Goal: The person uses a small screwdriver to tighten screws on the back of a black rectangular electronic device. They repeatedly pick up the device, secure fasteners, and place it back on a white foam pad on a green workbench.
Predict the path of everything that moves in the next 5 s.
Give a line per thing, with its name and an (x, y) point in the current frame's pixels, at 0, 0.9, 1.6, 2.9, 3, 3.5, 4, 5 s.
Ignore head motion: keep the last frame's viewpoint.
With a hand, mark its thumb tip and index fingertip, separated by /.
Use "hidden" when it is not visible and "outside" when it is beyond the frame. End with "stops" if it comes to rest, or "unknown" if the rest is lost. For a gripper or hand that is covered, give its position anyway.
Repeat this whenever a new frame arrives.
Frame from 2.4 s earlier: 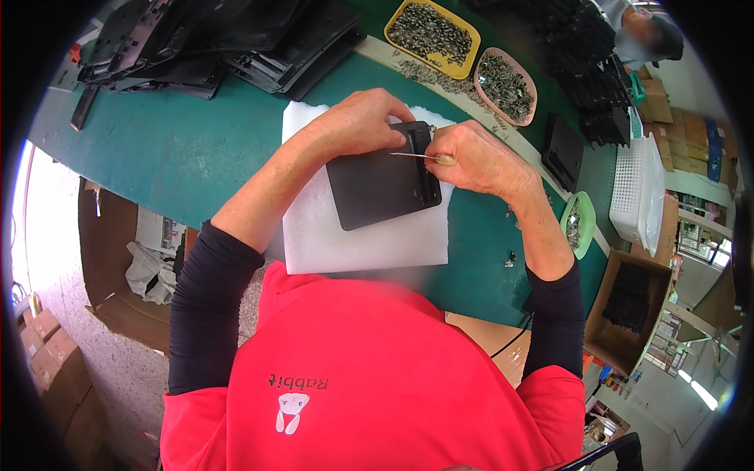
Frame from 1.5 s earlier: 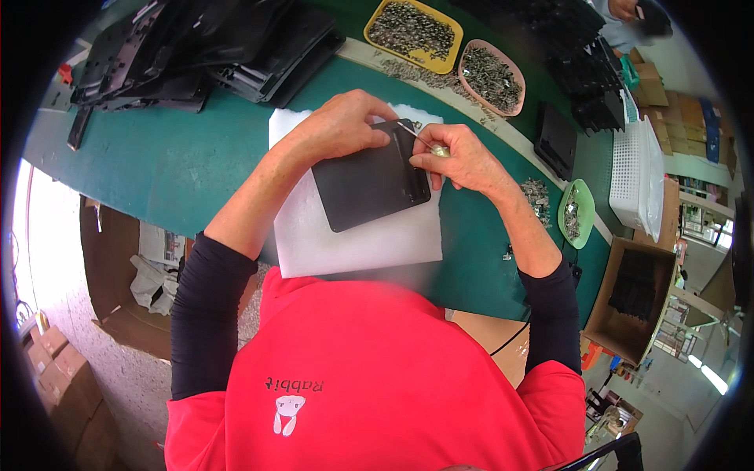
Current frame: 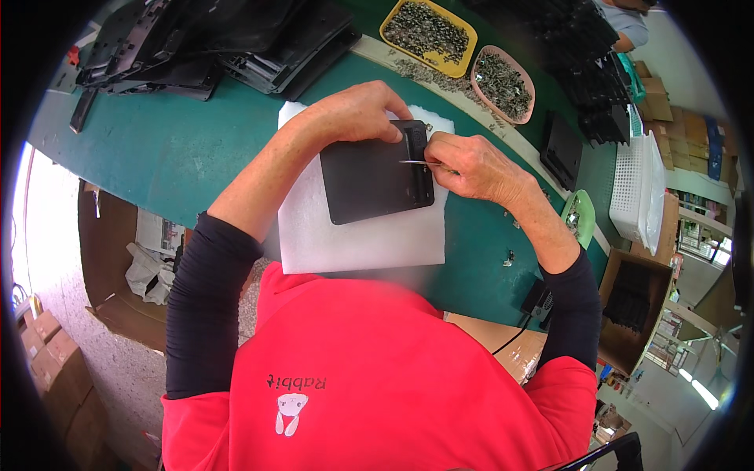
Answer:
small yellow-handled screwdriver: (431, 164) (418, 164) (412, 163) (413, 166) (411, 167) (425, 164) (439, 161) (418, 126)
black rectangular device panel: (377, 173) (373, 174) (375, 174) (364, 184) (364, 184) (367, 186) (368, 183) (362, 179)
left hand: (393, 140)/(406, 122) (393, 140)/(405, 124) (393, 141)/(406, 126) (365, 138)/(358, 128) (366, 138)/(361, 128) (368, 139)/(367, 132) (366, 139)/(364, 127) (375, 137)/(372, 127)
right hand: (440, 166)/(437, 160) (432, 168)/(434, 162) (432, 164)/(435, 160) (433, 195)/(421, 163) (433, 196)/(421, 164) (428, 200)/(419, 167) (438, 166)/(433, 155) (411, 134)/(412, 132)

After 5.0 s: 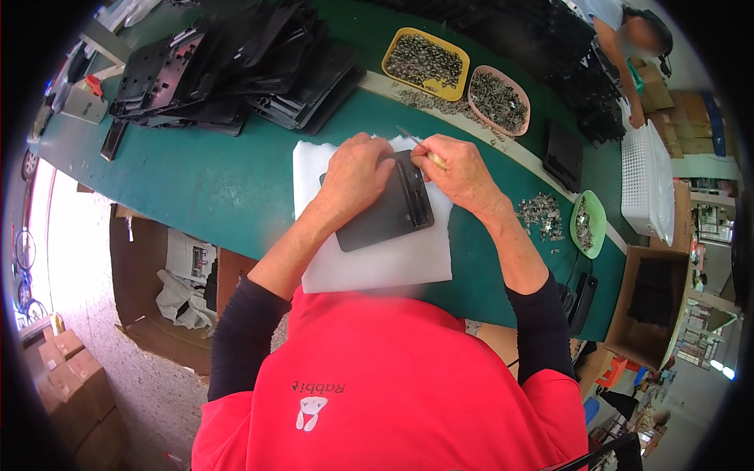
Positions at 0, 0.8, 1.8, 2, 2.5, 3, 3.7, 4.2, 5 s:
small yellow-handled screwdriver: (425, 150) (401, 157) (405, 145) (418, 140) (432, 149) (458, 214) (473, 164) (482, 203) (447, 220)
black rectangular device panel: (381, 201) (381, 203) (383, 203) (382, 202) (381, 201) (412, 188) (428, 191) (434, 204) (468, 175)
small metal clip: hidden hidden hidden (406, 168) (402, 167) (407, 143) (351, 176) (367, 181) hidden
left hand: (389, 163)/(385, 154) (375, 165)/(381, 145) (374, 163)/(380, 148) (373, 166)/(380, 154) (384, 164)/(386, 148) (390, 143)/(394, 137) (329, 131)/(365, 138) (335, 125)/(395, 127) (416, 154)/(452, 166)
right hand: (420, 158)/(422, 155) (418, 161)/(418, 164) (411, 161)/(413, 160) (418, 157)/(419, 156) (421, 154)/(422, 149) (435, 189)/(435, 175) (438, 163)/(441, 142) (443, 201)/(467, 186) (422, 207)/(429, 201)

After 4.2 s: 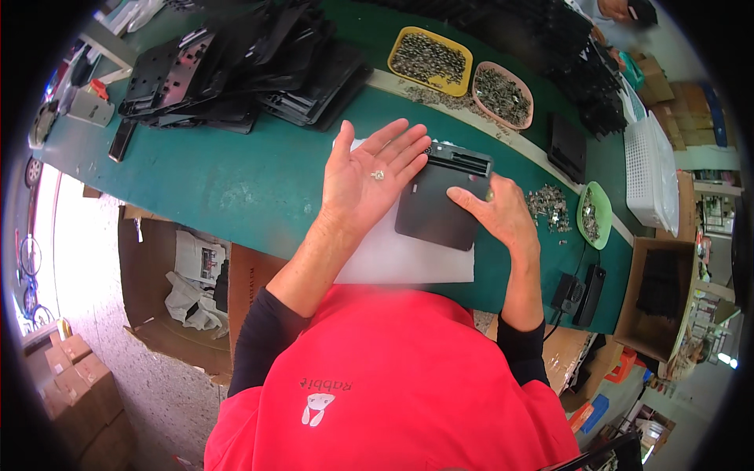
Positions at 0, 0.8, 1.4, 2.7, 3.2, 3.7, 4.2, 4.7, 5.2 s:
small yellow-handled screwdriver: (489, 194) (456, 211) hidden (458, 220) (457, 230) (450, 231) (448, 228) (451, 232) (467, 233)
black rectangular device panel: (443, 197) (475, 166) (475, 166) (423, 214) (430, 219) (429, 220) stops
left hand: (344, 121)/(403, 123) (424, 147)/(459, 159) (440, 213)/(434, 211) (381, 171)/(374, 171) (384, 177)/(374, 183) (388, 176)/(377, 179) (385, 174)/(373, 178) (385, 180)/(379, 176) (389, 190)/(386, 177)
right hand: (451, 193)/(474, 179) (432, 199)/(438, 193) (444, 216)/(453, 208) (439, 223)/(449, 200) (437, 231)/(449, 209) (429, 232)/(447, 207) (425, 230)/(441, 203) (427, 232)/(442, 206) (454, 230)/(467, 206)

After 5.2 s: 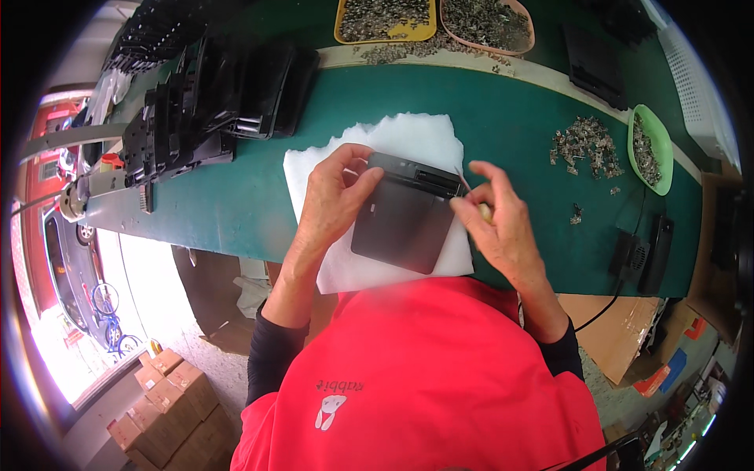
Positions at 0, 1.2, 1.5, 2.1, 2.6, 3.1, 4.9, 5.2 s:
small yellow-handled screwdriver: (478, 201) (394, 177) (393, 176) (394, 175) (390, 178) (398, 169) (433, 200) (498, 168)
black rectangular device panel: (405, 212) (402, 215) (401, 215) (399, 214) (397, 216) (404, 211) (378, 179) (378, 181)
left hand: (376, 172)/(373, 156) (378, 171)/(379, 161) (379, 173)/(376, 166) (375, 175)/(379, 164) (374, 176)/(380, 168) (383, 164)/(379, 158) (420, 209)/(410, 189) (428, 210)/(412, 178)
right hand: (459, 201)/(474, 167) (424, 198)/(406, 176) (429, 197)/(408, 177) (428, 199)/(407, 175) (424, 205)/(409, 189) (434, 190)/(423, 176) (447, 207)/(453, 208) (475, 171)/(469, 167)

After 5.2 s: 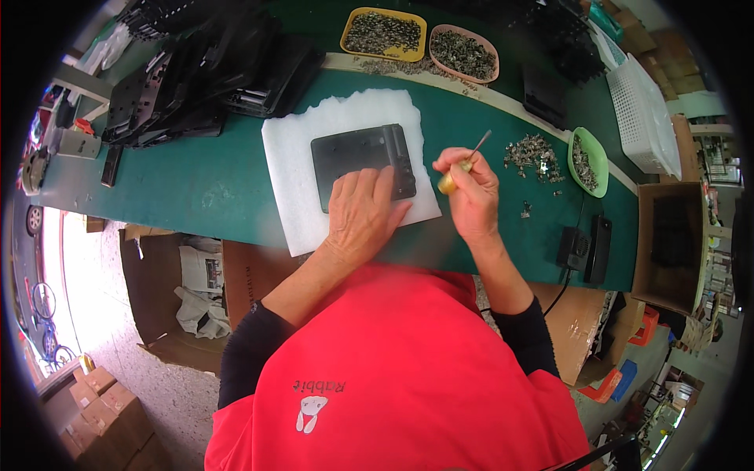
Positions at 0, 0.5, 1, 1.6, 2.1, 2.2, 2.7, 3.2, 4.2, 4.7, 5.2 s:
small yellow-handled screwdriver: (464, 164) (446, 182) (422, 133) (413, 100) (402, 163) (409, 169) (411, 133) (430, 137) (468, 147) (500, 172) (552, 101)
black rectangular device panel: (363, 166) (362, 168) (360, 170) (362, 169) (359, 170) (363, 171) (362, 167) (362, 169) (384, 136) (447, 108) (540, 90)
left hand: (399, 202)/(390, 169) (403, 203)/(394, 168) (399, 206)/(394, 169) (406, 198)/(397, 157) (402, 194)/(393, 182) (404, 197)/(395, 179) (405, 196)/(397, 159) (404, 196)/(396, 159) (392, 164)/(395, 151) (390, 93)/(401, 89) (274, 77)/(272, 65)
right hand: (444, 167)/(440, 162) (423, 174)/(420, 159) (398, 141)/(404, 132) (392, 111)/(399, 111) (392, 143)/(387, 132) (397, 151)/(394, 141) (388, 130)/(390, 119) (406, 137)/(404, 130) (449, 152)/(436, 149) (493, 150)/(498, 164) (552, 101)/(555, 91)

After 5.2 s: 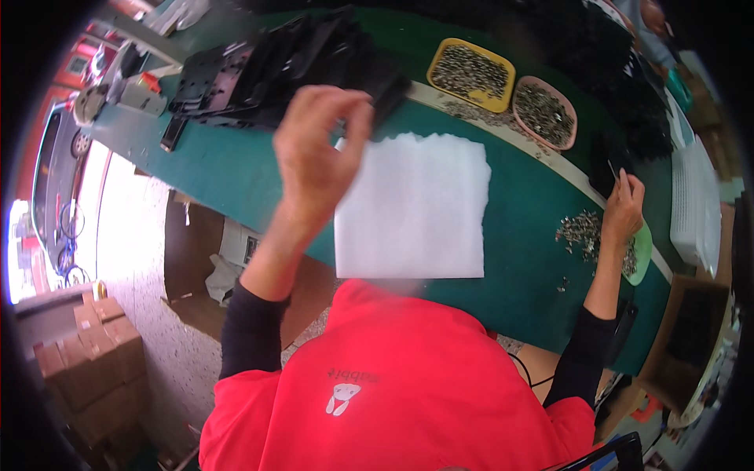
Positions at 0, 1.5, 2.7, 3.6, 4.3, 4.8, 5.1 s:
small yellow-handled screwdriver: (616, 179) (557, 231) (513, 229) (493, 187) (498, 187) (504, 181) (495, 184)
black rectangular device panel: hidden (441, 221) (444, 218) (456, 231) stops
left hand: (361, 108)/(361, 96) (413, 252)/(410, 245) (470, 233)/(469, 224) (455, 224)/(458, 182) stops
right hand: (617, 179)/(622, 170) (550, 230)/(558, 230) (483, 227)/(477, 233) (482, 188)/(491, 193) (484, 190)/(493, 197) (483, 188)/(490, 202) (480, 186)/(493, 195)

